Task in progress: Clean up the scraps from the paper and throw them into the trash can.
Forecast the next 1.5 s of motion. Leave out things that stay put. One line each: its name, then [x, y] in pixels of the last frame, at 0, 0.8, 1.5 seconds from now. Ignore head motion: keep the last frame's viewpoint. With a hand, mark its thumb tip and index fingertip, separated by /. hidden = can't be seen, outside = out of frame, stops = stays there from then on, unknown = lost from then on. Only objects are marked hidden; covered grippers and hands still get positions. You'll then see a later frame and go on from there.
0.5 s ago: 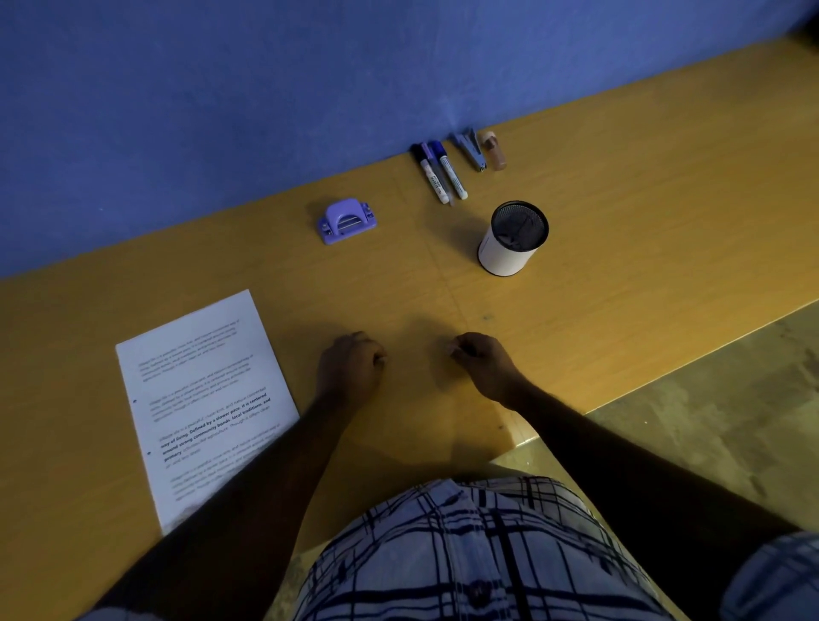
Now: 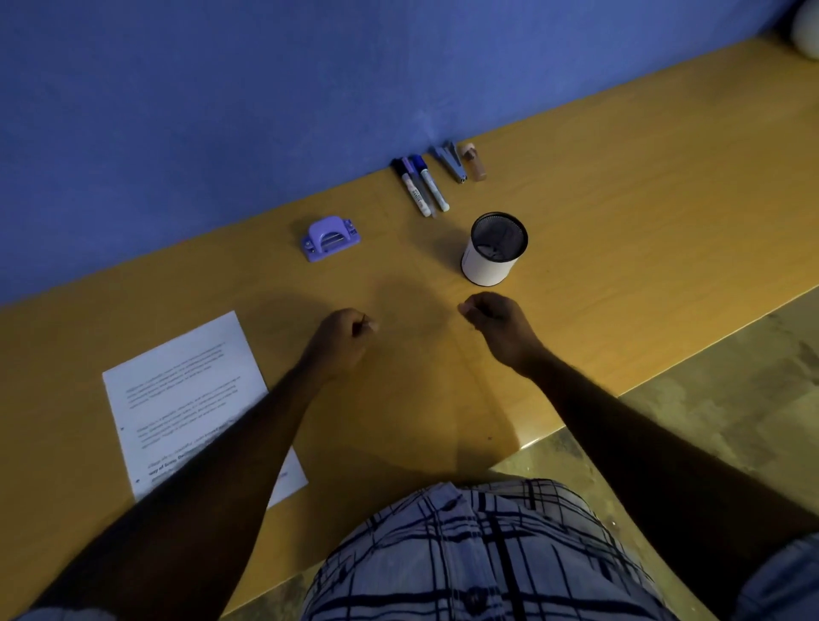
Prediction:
tiny paper scraps: [369, 321] [499, 222] [480, 221]
tiny paper scraps: [463, 309] [526, 220] [525, 225]
left hand: [372, 325]/[369, 330] [503, 222]/[493, 217] [477, 226]/[485, 217]
right hand: [462, 307]/[474, 324] [521, 223]/[515, 222] [516, 225]/[505, 216]

